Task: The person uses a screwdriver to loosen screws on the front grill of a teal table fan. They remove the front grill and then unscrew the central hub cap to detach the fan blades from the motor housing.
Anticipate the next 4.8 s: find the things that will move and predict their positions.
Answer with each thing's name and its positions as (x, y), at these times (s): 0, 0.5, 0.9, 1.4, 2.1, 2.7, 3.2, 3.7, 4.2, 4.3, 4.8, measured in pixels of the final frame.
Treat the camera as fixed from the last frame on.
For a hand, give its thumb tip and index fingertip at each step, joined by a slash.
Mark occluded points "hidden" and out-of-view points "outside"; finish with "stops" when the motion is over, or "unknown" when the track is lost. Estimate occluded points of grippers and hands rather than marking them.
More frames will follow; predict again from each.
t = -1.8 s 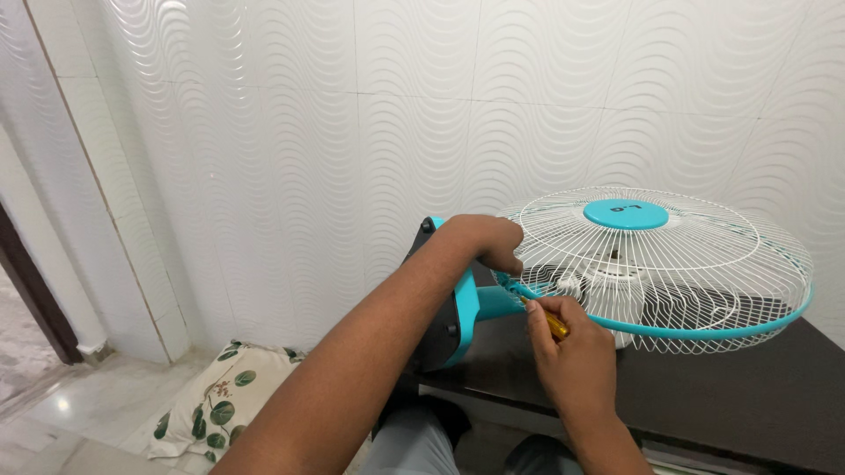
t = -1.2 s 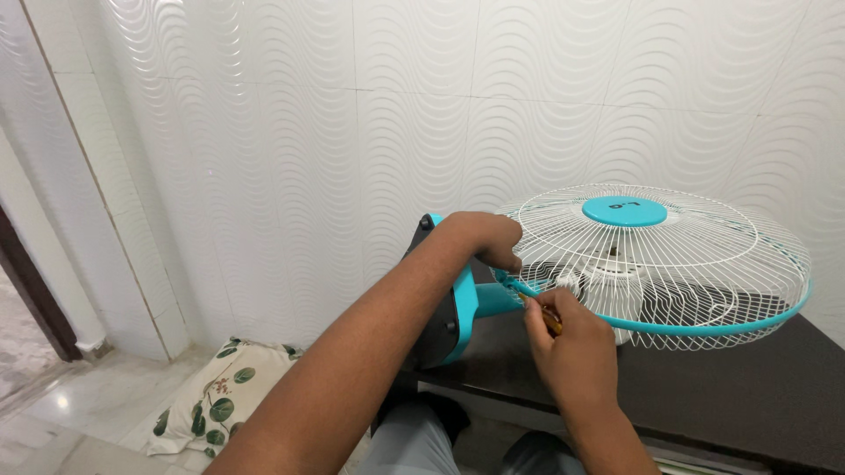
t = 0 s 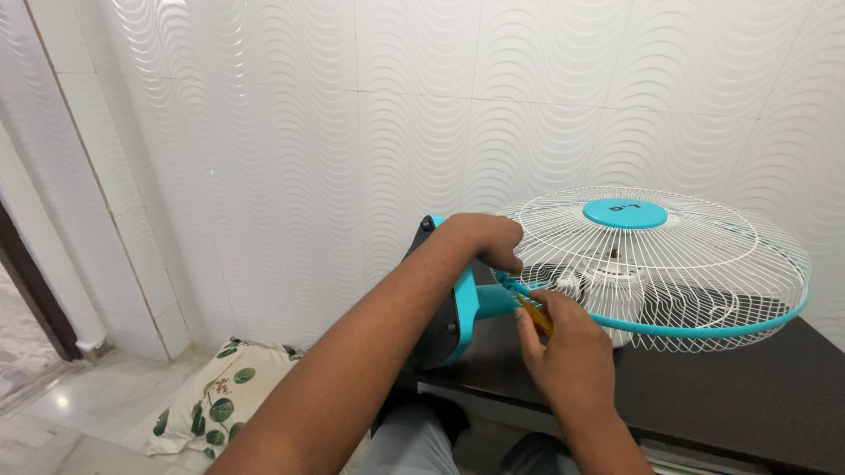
yellow screwdriver: (535, 311) (537, 312) (536, 314) (537, 317) (541, 319) (618, 284) (667, 272) (623, 290) outside outside (803, 389)
teal plastic rim ring: (652, 273) (654, 273) (653, 276) (654, 275) (652, 276) (648, 276) (659, 268) (655, 283) (643, 287) (648, 296) (628, 289)
white front grill with teal cap: (627, 231) (628, 230) (628, 233) (633, 233) (632, 233) (631, 233) (640, 227) (643, 237) (631, 244) (639, 257) (624, 264)
teal table fan: (581, 286) (581, 286) (581, 286) (581, 286) (581, 286) (582, 289) (582, 264) (582, 261) (570, 258) (573, 261) (562, 260)
left hand: (514, 273)/(503, 253) (514, 273)/(502, 255) (516, 275)/(504, 255) (519, 273)/(507, 252) (518, 273)/(503, 256) (519, 276)/(503, 259) (517, 278)/(516, 227) (506, 287)/(488, 215) (493, 292)/(487, 270) (490, 300)/(497, 280) (492, 273)/(492, 275)
right hand: (519, 312)/(534, 299) (518, 308)/(535, 301) (520, 314)/(528, 300) (517, 315)/(531, 304) (527, 309)/(536, 307) (605, 290)/(602, 271) (614, 290)/(632, 283) (586, 303)/(596, 296) (755, 328)/(844, 351) (780, 347)/outside (750, 346)/(752, 363)

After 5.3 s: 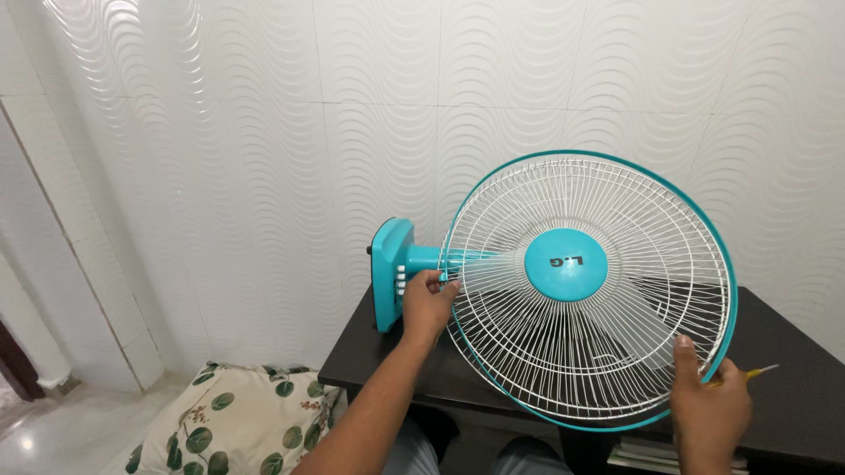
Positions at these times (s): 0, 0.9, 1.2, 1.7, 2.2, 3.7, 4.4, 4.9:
yellow screwdriver: (749, 375) hidden hidden outside outside (630, 337) (631, 336) (649, 255)
teal plastic rim ring: (588, 290) (793, 329) outside (792, 394) (755, 354) stops
white front grill with teal cap: (569, 269) (568, 274) (568, 269) (567, 273) (545, 267) (522, 238) (520, 235) (535, 183)
teal table fan: (522, 264) (506, 249) stops
left hand: (458, 281)/(450, 275) (553, 352)/(539, 292) (545, 363)/(545, 305) (539, 371)/(533, 309) (494, 349)/(425, 299) (451, 310)/(427, 277) (442, 315)/(425, 280) (379, 196)/(425, 232)
right hand: (680, 337)/(717, 362) outside outside outside (842, 447)/outside (586, 324)/(625, 315) (589, 331)/(625, 315) (604, 275)/(646, 248)

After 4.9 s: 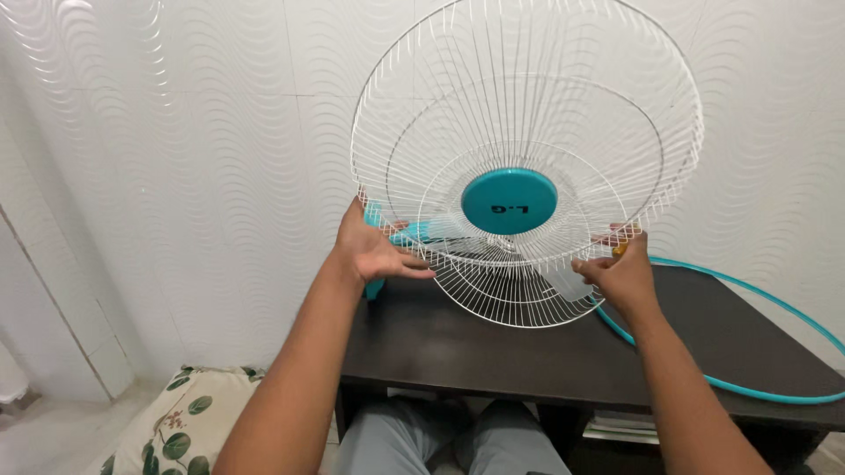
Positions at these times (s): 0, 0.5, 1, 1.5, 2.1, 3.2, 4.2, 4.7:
yellow screwdriver: (621, 247) (658, 238) (580, 373) (561, 413) (572, 404) (503, 385) (530, 373) (526, 373)
white front grill with teal cap: (514, 178) (524, 253) (514, 393) (516, 398) (516, 396) (460, 401) (481, 409) (485, 410)
small metal screw: hidden hidden (534, 364) (539, 374) (538, 372) (470, 367) hidden hidden
left hand: (362, 190)/(408, 227) (391, 209)/(402, 192) (396, 323)/(416, 278) (396, 335)/(425, 301) (394, 335)/(413, 279) (484, 305)/(458, 247) (519, 324)/(500, 277) (523, 326)/(504, 279)
right hand: (580, 267)/(618, 241) (629, 259)/(640, 224) (553, 400)/(569, 353) (550, 418)/(558, 392) (563, 401)/(565, 387) (494, 386)/(498, 373) (508, 376)/(528, 376) (502, 388)/(514, 374)

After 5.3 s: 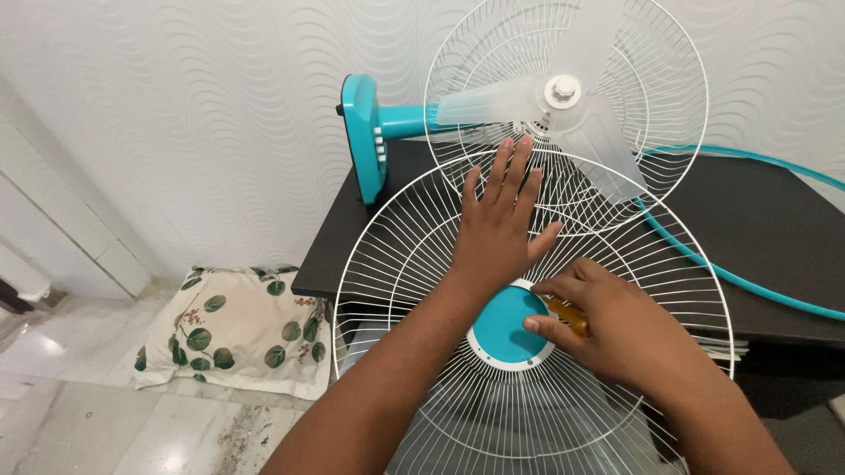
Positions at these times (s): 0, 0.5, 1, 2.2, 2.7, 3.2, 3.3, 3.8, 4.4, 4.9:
yellow screwdriver: (564, 311) (574, 310) (561, 313) (575, 309) (574, 309) (586, 312) (587, 312) (579, 315) (576, 314) (572, 310)
left hand: (559, 228)/(535, 171) (536, 268)/(547, 238) (534, 293)/(539, 288) stops
right hand: (530, 318)/(544, 296) (547, 308)/(560, 305) (533, 310)/(567, 274) (569, 309)/(587, 315) (559, 317)/(569, 300) (571, 314)/(577, 303) (572, 313)/(578, 302) (564, 316)/(572, 304) (556, 317)/(569, 303) (552, 312)/(563, 296)

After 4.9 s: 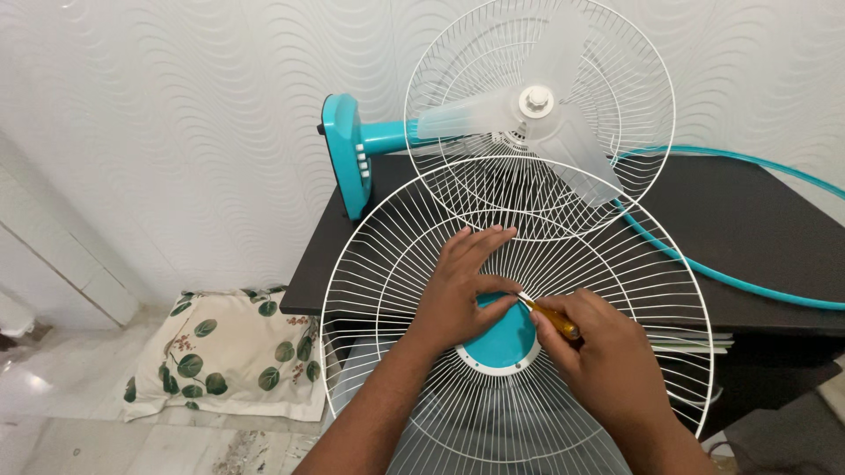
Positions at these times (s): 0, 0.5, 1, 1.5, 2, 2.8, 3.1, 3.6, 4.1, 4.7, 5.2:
yellow screwdriver: (549, 317) (545, 317) (541, 320) (592, 307) (557, 309) (557, 324) (556, 325) (553, 316) (552, 312) (540, 300) (540, 294)
right hand: (530, 320)/(540, 304) (531, 322)/(552, 320) (518, 325)/(536, 310) (573, 301)/(584, 290) (539, 319)/(545, 298) (540, 322)/(552, 311) (540, 324)/(549, 310) (536, 317)/(547, 303) (533, 313)/(545, 298) (527, 306)/(540, 279) (539, 302)/(552, 282)

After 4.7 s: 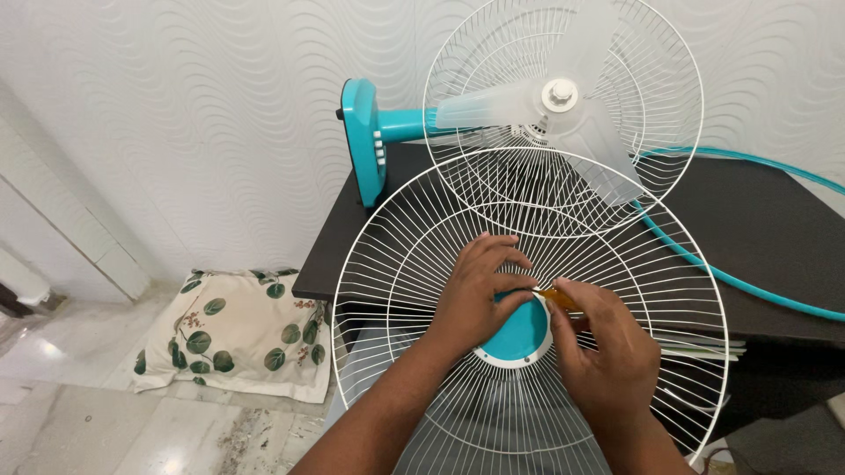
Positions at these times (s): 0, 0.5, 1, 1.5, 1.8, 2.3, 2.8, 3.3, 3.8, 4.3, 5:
yellow screwdriver: (560, 300) (561, 294) (553, 294) (558, 298) (562, 294) (663, 298) (565, 309) (700, 300) outside outside outside
small metal screw: hidden hidden hidden hidden hidden hidden (537, 284) (538, 296) (824, 243) hidden hidden
right hand: (545, 305)/(561, 278) (559, 302)/(575, 282) (546, 312)/(566, 293) (551, 308)/(570, 287) (560, 307)/(576, 284) (651, 299)/(648, 279) (537, 304)/(543, 287) (541, 308)/(544, 298) (828, 246)/(837, 246) (707, 289)/(717, 285) outside/(844, 228)

